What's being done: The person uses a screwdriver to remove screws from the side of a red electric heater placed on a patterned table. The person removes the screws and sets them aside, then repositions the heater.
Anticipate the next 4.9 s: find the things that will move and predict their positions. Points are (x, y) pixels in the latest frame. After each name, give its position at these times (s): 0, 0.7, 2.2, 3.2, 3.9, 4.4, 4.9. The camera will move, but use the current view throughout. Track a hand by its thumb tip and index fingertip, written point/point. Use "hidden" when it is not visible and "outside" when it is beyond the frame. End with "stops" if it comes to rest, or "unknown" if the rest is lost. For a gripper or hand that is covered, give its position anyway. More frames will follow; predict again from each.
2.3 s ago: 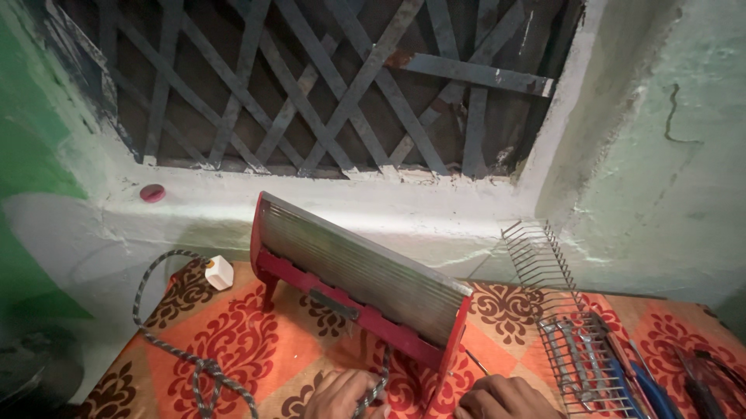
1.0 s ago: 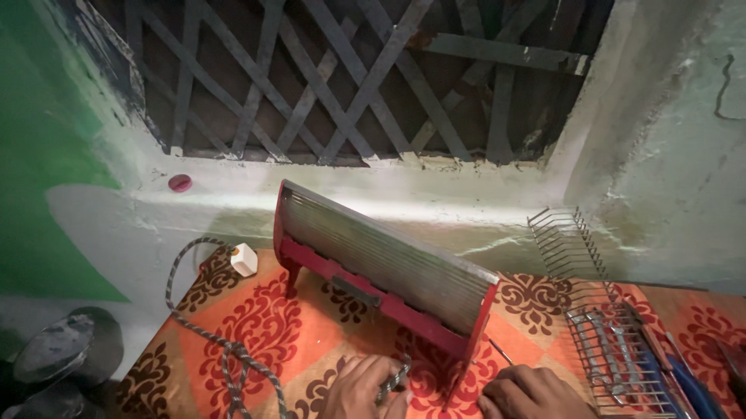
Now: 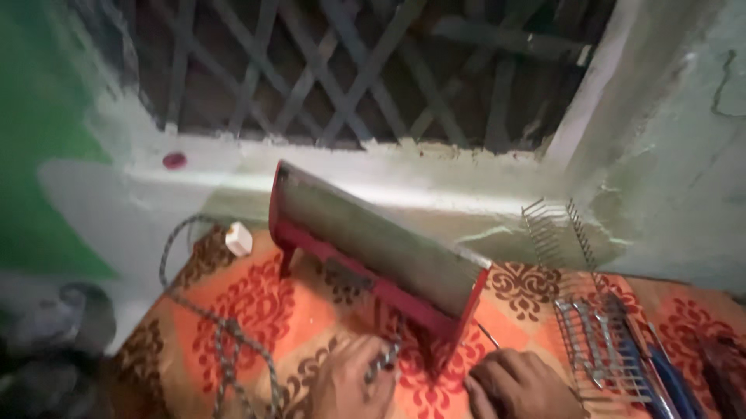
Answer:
left hand: (390, 370)/(381, 359) (389, 370)/(381, 353) (391, 370)/(380, 345) (402, 368)/(390, 340) (404, 362)/(390, 336) (399, 365)/(388, 339) (392, 369)/(381, 344)

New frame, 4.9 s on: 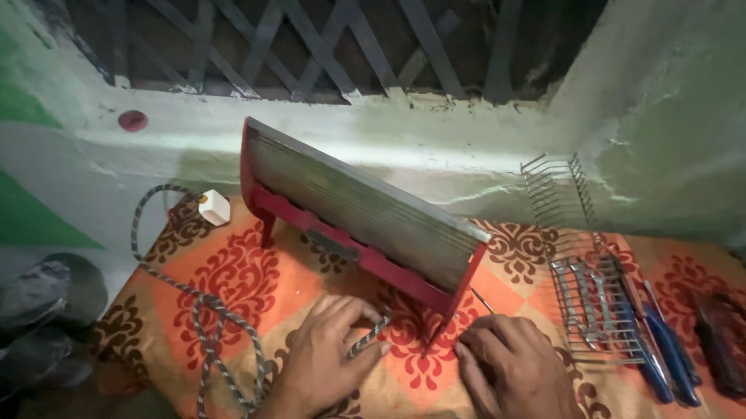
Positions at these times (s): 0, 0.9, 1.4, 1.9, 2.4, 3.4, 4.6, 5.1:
left hand: (381, 348)/(369, 322) (371, 361)/(369, 328) (376, 359)/(368, 327) (377, 355)/(367, 325) (378, 347)/(359, 299) (372, 339)/(355, 307) (430, 337)/(433, 336) (435, 374)/(434, 336)
right hand: (462, 354)/(467, 346) (462, 354)/(462, 340) (461, 356)/(461, 342) (459, 356)/(460, 343) (458, 352)/(470, 320) (454, 359)/(460, 327) (466, 331)/(460, 322) (475, 331)/(463, 321)

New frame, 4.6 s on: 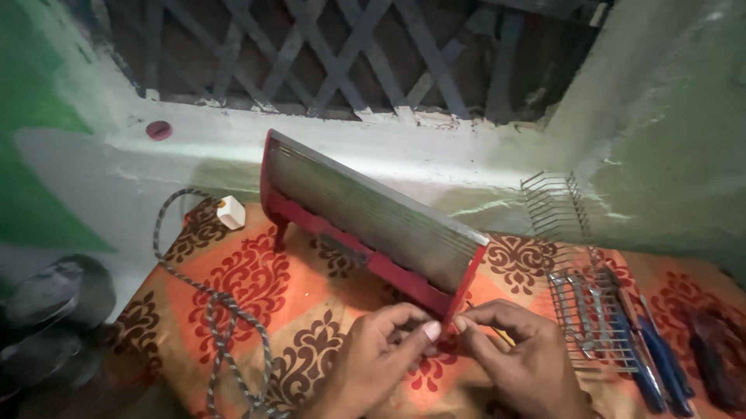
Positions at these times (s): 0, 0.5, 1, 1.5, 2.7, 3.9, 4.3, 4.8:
left hand: (435, 333)/(437, 333) (439, 368)/(438, 333) (435, 373)/(437, 331) (438, 368)/(435, 333) (434, 374)/(436, 332) (432, 320)/(423, 312) (433, 319)/(420, 304) (434, 321)/(425, 310)

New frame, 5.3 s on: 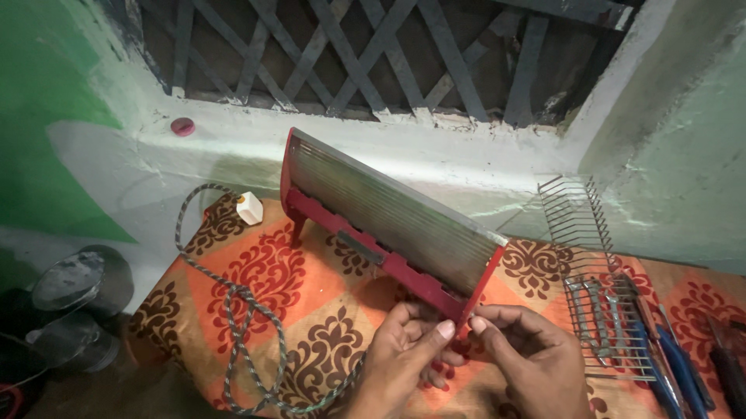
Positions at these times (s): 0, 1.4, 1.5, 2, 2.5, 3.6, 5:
small metal screw: hidden hidden hidden hidden hidden (473, 326) (473, 350)
left hand: (446, 325)/(438, 317) (448, 329)/(444, 320) (447, 328)/(443, 320) (446, 332)/(442, 319) (453, 342)/(451, 325) (444, 319)/(439, 314) (467, 365)/(464, 349)
right hand: (483, 328)/(477, 315) (481, 325)/(478, 316) (481, 326)/(479, 317) (479, 329)/(479, 316) (478, 331)/(478, 317) (484, 337)/(481, 324) (491, 364)/(501, 350)

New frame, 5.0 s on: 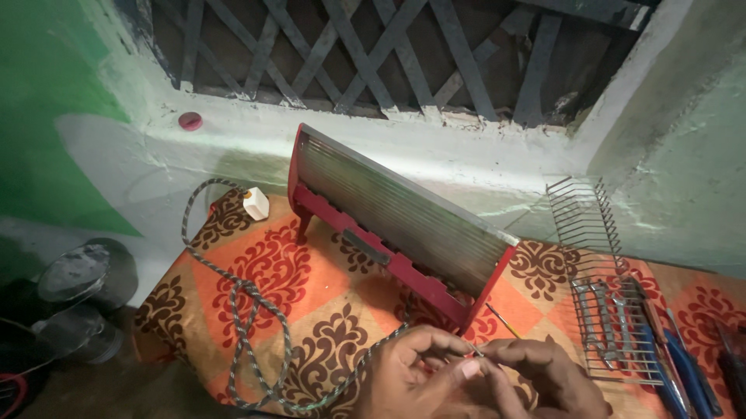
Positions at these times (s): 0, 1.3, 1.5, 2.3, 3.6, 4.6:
left hand: (471, 366)/(468, 349) (459, 357)/(462, 349) (459, 360)/(462, 352) (458, 364)/(458, 352) (414, 359)/(415, 354) (261, 236)/(261, 228)
right hand: (495, 365)/(505, 351) (488, 365)/(486, 346) (483, 362)/(483, 346) (475, 363)/(475, 351) (436, 326)/(439, 318) (442, 338)/(443, 333)

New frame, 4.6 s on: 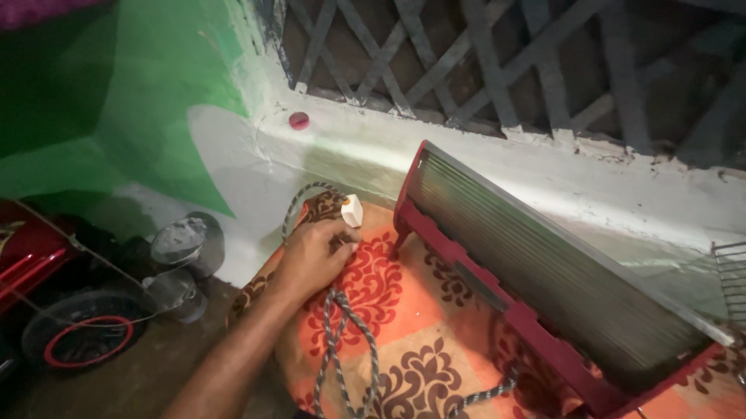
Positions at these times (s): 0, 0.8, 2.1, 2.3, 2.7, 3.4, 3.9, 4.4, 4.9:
red electric heater: (548, 279) (548, 279) (548, 279) (548, 279) (548, 279) (524, 265) (516, 267) (517, 265) (510, 263)
left hand: (354, 245)/(354, 237) (355, 247)/(352, 234) (352, 246)/(365, 224) (358, 248)/(371, 223) (360, 263)/(365, 233) (417, 247)/(392, 196) (419, 249)/(394, 199) (420, 249)/(397, 198) (422, 247)/(396, 194)
right hand: (520, 393)/(522, 388) (512, 398)/(514, 394) (512, 402)/(515, 401) (508, 403)/(511, 402) (507, 405)/(511, 406) (570, 406)/(602, 396) (568, 403)/(602, 401) (568, 405)/(603, 402) (574, 407)/(602, 396)

